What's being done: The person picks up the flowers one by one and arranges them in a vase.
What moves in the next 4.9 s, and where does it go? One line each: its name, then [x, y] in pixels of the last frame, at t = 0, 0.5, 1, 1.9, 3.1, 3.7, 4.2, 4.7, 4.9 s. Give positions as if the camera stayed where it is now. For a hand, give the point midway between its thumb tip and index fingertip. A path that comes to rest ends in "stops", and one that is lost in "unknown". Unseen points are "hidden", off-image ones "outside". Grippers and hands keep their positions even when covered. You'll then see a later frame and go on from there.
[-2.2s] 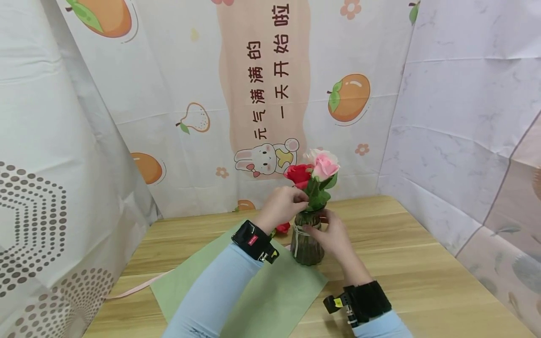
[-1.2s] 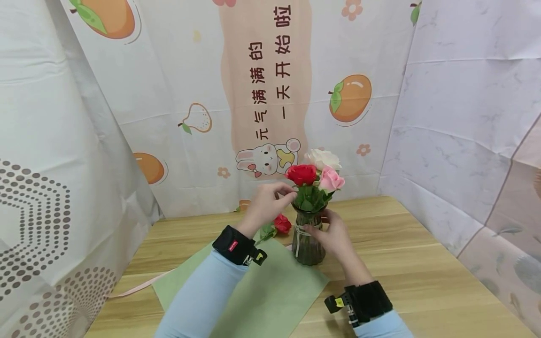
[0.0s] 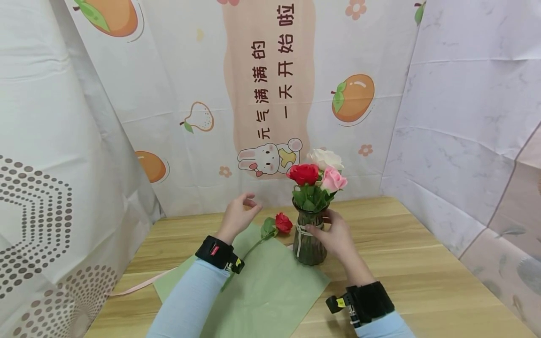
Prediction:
red rose: [273, 228] [273, 228] [273, 228] [273, 227] [269, 220] [266, 213] [260, 203] [250, 196] [247, 194]
left hand: [263, 201] [263, 218] [260, 236] [262, 246] [262, 235] [262, 230] [259, 221] [257, 215] [256, 212]

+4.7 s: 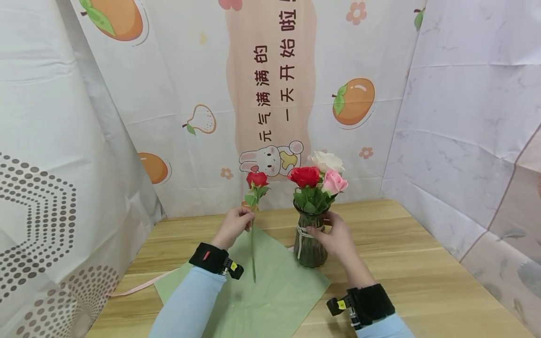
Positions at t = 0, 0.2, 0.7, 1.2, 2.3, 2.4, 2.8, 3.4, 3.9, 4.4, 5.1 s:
red rose: [255, 195] [253, 193] [237, 184] [220, 172] [212, 151] [214, 151] [226, 151] [243, 148] [259, 153] [280, 159] [293, 163]
left hand: [258, 217] [257, 213] [250, 204] [240, 192] [239, 168] [240, 168] [253, 170] [266, 170] [280, 176] [296, 186] [302, 190]

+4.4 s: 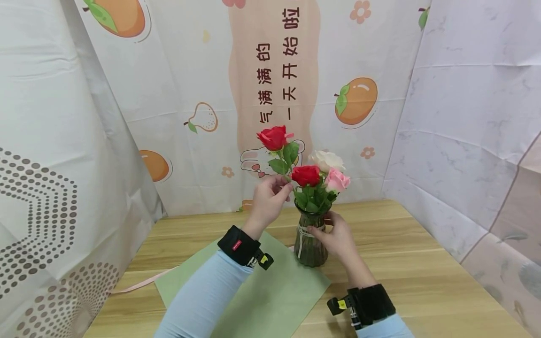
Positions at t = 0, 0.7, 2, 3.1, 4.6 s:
red rose: [282, 158] [295, 162] [305, 164] [307, 176] [305, 189]
left hand: [298, 185] [304, 189] [310, 190] [314, 203] [305, 207]

